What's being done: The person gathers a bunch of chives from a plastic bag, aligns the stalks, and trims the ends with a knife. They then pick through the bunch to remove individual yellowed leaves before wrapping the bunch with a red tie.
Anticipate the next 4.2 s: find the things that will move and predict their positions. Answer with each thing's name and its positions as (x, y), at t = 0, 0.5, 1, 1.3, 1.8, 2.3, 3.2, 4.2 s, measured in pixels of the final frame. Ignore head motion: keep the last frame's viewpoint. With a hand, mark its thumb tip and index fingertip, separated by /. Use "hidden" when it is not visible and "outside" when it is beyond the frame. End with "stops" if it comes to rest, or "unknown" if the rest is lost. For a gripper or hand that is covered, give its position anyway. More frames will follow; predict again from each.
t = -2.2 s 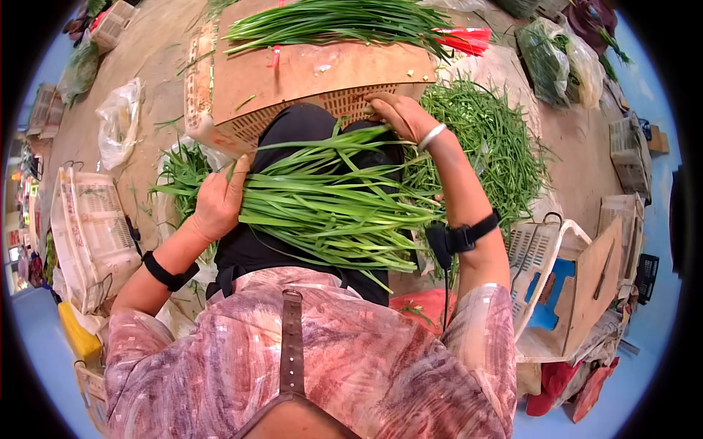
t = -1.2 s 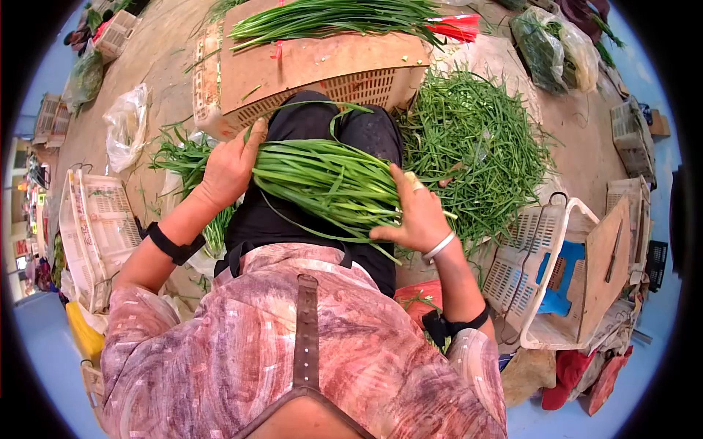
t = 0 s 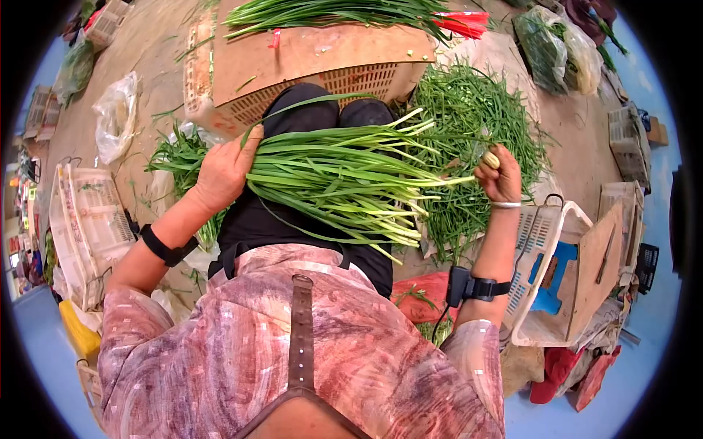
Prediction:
bunch of green chives: (308, 176) (315, 172) (311, 172) (311, 173) (299, 158) (324, 116) (454, 115) (521, 169)
left hand: (243, 159)/(259, 123) (244, 157)/(259, 120) (244, 156)/(258, 120) (247, 154)/(259, 118) (238, 124)/(265, 81) (265, 78)/(293, 58) (410, 93)/(450, 67) (422, 81)/(418, 59)
right hand: (499, 144)/(496, 151) (456, 153)/(460, 132) (438, 186)/(432, 187) (460, 145)/(471, 128) (383, 221)/(397, 150) (373, 213)/(418, 148) (512, 206)/(526, 198) (582, 199)/(584, 199)

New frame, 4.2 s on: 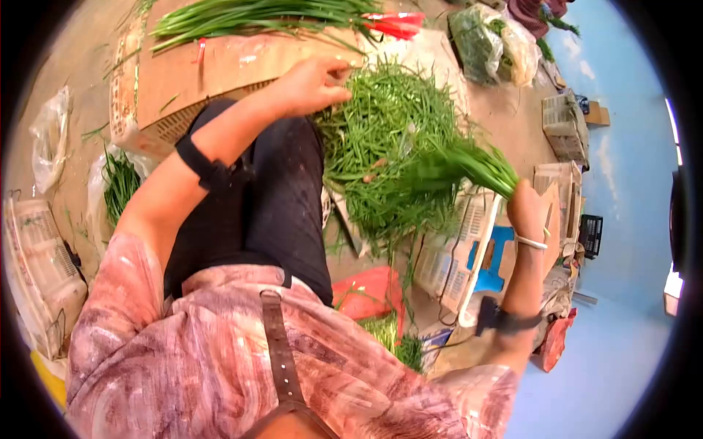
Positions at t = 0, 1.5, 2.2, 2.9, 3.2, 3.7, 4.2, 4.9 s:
bunch of green chives: (450, 167) (378, 175) outside (317, 61) (350, 86) (386, 153) (393, 178) (450, 165)
left hand: (348, 92)/(346, 68) (372, 107)/(372, 94) (240, 25)/(282, 0) (319, 49)/(321, 34) (366, 90)/(363, 69) (395, 140)/(406, 113) (432, 133)/(436, 123) (396, 185)/(399, 154)
right hand: (515, 192)/(517, 192) (366, 173)/(404, 102) (291, 1)/(276, 1) (312, 130)/(341, 65) (353, 99)/(400, 45) (418, 107)/(426, 107) (455, 126)/(466, 124) (530, 118)/(533, 119)

